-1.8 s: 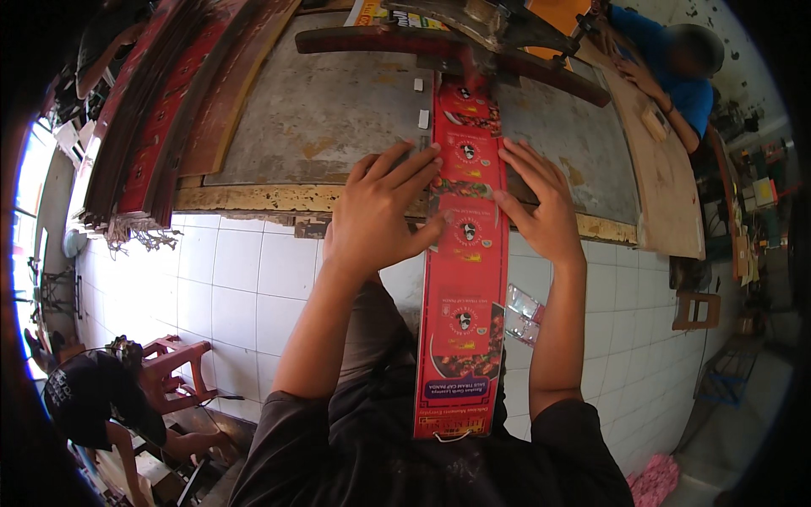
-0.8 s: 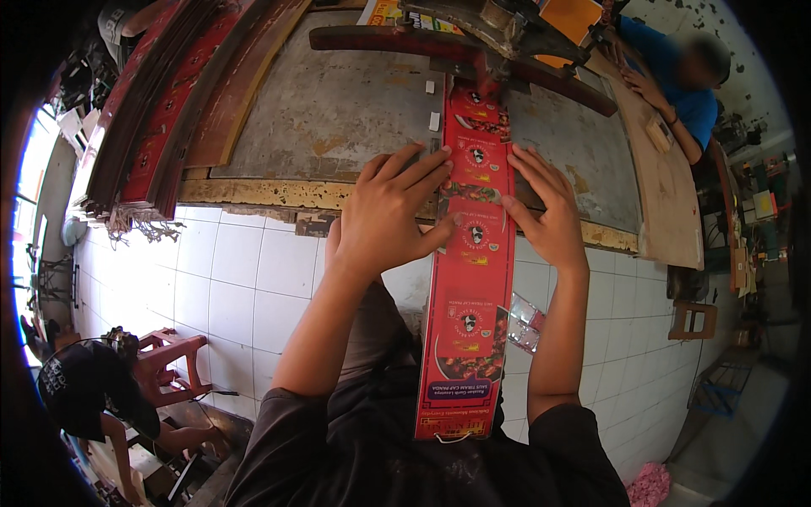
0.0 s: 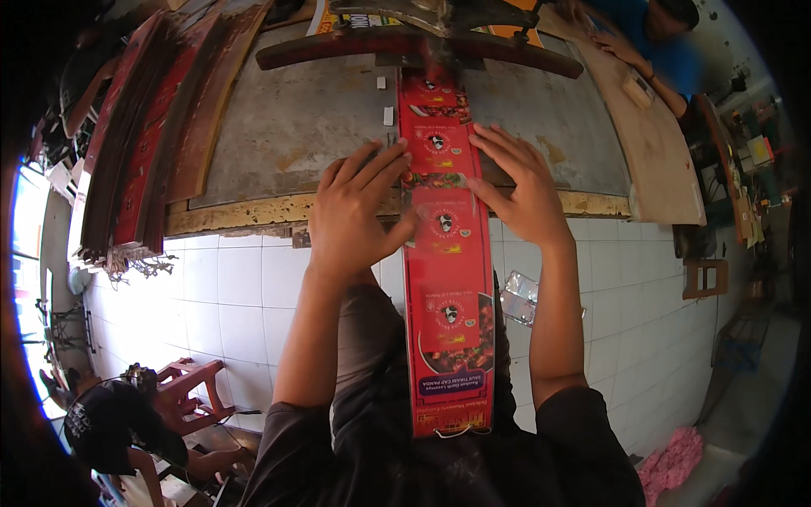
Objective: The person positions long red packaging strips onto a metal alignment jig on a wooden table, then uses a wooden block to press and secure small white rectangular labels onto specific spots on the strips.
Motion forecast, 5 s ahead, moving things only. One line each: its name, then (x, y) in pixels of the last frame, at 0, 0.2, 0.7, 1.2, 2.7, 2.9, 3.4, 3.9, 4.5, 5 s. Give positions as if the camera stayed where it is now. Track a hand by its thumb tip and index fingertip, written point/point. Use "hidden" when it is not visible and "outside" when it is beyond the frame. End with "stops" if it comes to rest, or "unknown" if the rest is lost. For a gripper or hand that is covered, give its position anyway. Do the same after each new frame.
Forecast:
long red printed packaging strip: (446, 243) (445, 242) (446, 242) (447, 241) (439, 236) (430, 241) (439, 240) (446, 238) stops
wooden pressing block: (637, 90) (637, 90) (637, 90) (637, 90) (637, 90) (628, 83) (631, 94) (566, 168) (434, 98) (428, 101)
left hand: (409, 208)/(408, 157) (409, 207)/(407, 157) (408, 207)/(407, 156) (411, 207)/(407, 156) (391, 226)/(394, 184) (403, 234)/(389, 190) (391, 218)/(403, 180) (401, 217)/(415, 175) (405, 208)/(419, 172) (407, 216)/(416, 179)
right hand: (469, 184)/(474, 140) (467, 183)/(474, 140) (469, 183)/(476, 139) (470, 183)/(475, 140) (599, 108)/(609, 93) (623, 95)/(636, 81) (630, 101)/(633, 88) (578, 221)/(582, 182) (447, 135)/(434, 105) (443, 134)/(432, 104)

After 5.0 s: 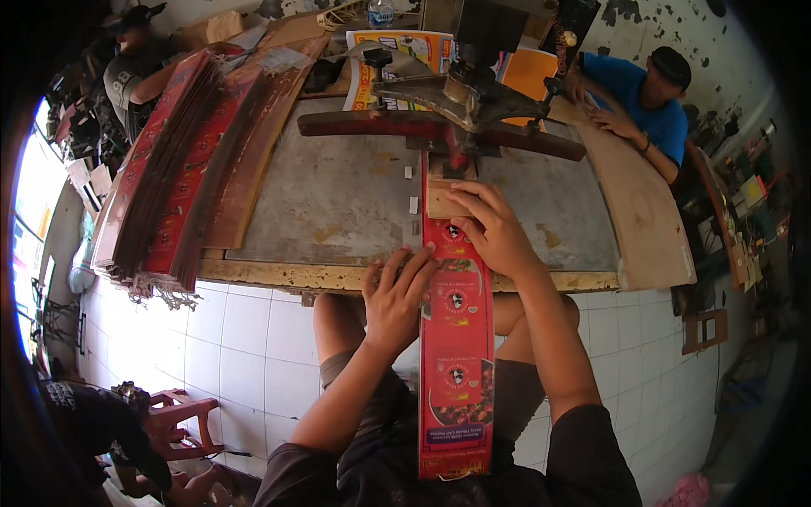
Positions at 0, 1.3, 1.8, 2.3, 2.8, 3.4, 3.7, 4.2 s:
left hand: (423, 290)/(434, 259) (391, 221)/(409, 186) (400, 205)/(415, 176) (399, 207)/(412, 177) (402, 207)/(415, 174) (408, 209)/(422, 173) stops
right hand: (458, 221)/(452, 194) (485, 194)/(484, 174) (484, 202)/(478, 181) (483, 200)/(479, 180) (484, 199)/(481, 178) stops

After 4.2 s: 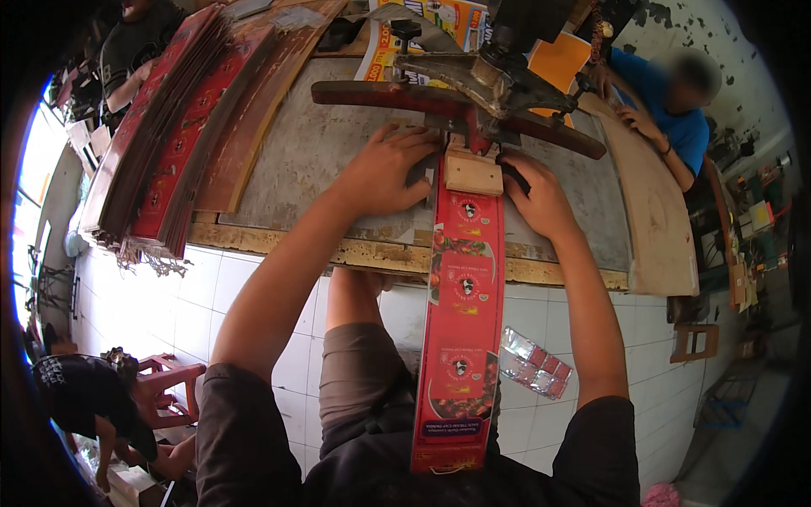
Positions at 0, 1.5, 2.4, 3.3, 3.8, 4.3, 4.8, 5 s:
wooden pressing block: (473, 170) (509, 228) (652, 178) stops
left hand: (420, 183)/(436, 143) (396, 283)/(409, 246) (335, 255)/(299, 240) (339, 252)/(303, 243) stops
right hand: (505, 179)/(504, 157) (513, 266)/(529, 233) (650, 189)/(657, 185) (651, 197)/(659, 187) stops

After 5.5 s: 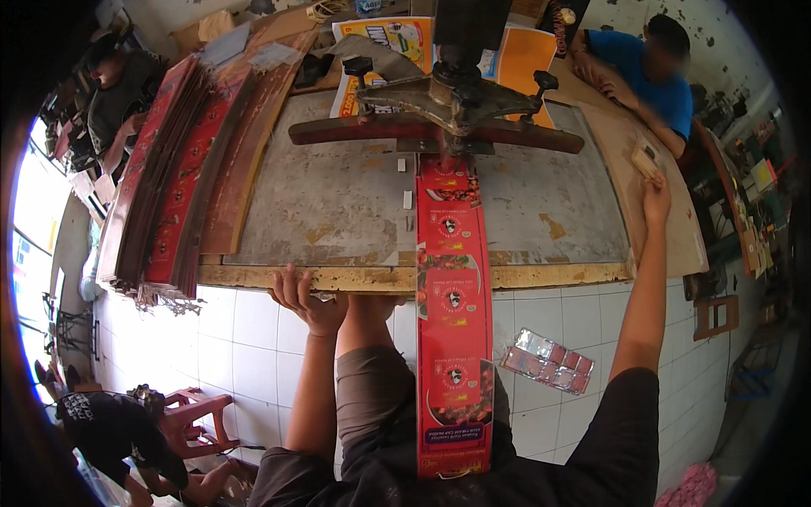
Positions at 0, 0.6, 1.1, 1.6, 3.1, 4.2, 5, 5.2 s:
long red printed packaging strip: (455, 309) (455, 309) (455, 309) (455, 308) (451, 282) stops
left hand: (336, 278)/(306, 273) (334, 288)/(307, 265) (433, 390)/(429, 361) (439, 398)/(438, 366) (420, 293)/(417, 253) stops
right hand: (645, 178)/(652, 168) (610, 200)/(617, 184) (502, 340)/(503, 302) (494, 360)/(489, 318) (477, 294)/(482, 252) unknown

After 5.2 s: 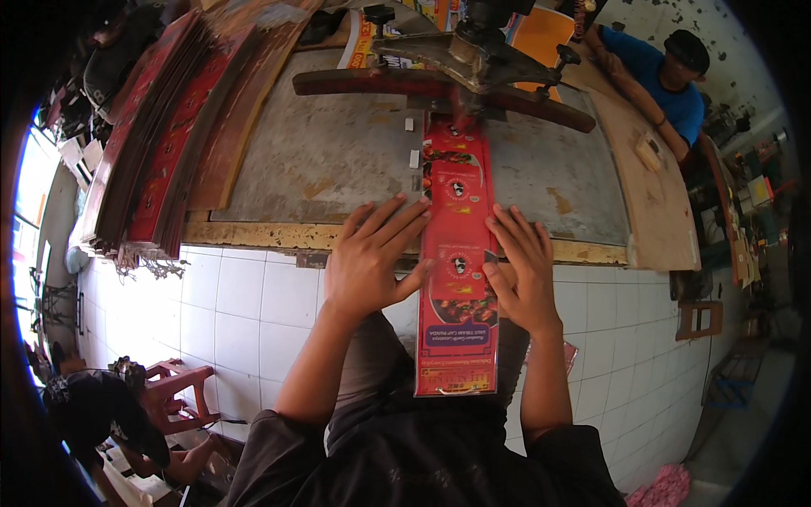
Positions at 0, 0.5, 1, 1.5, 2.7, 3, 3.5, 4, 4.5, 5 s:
wooden pressing block: (649, 152) (649, 152) (649, 152) (647, 148) (454, 157) (455, 146) (451, 149) stops
left hand: (427, 259)/(425, 214) (413, 258)/(421, 214) (415, 260)/(430, 232) (419, 251)/(431, 238) (429, 250)/(442, 229) stops
right hand: (485, 264)/(493, 219) (481, 265)/(490, 221) (627, 161)/(641, 145) (638, 159)/(643, 145) (456, 194)/(452, 166) (458, 182)/(454, 153) (452, 165)/(460, 130) (438, 146)/(448, 120) stops

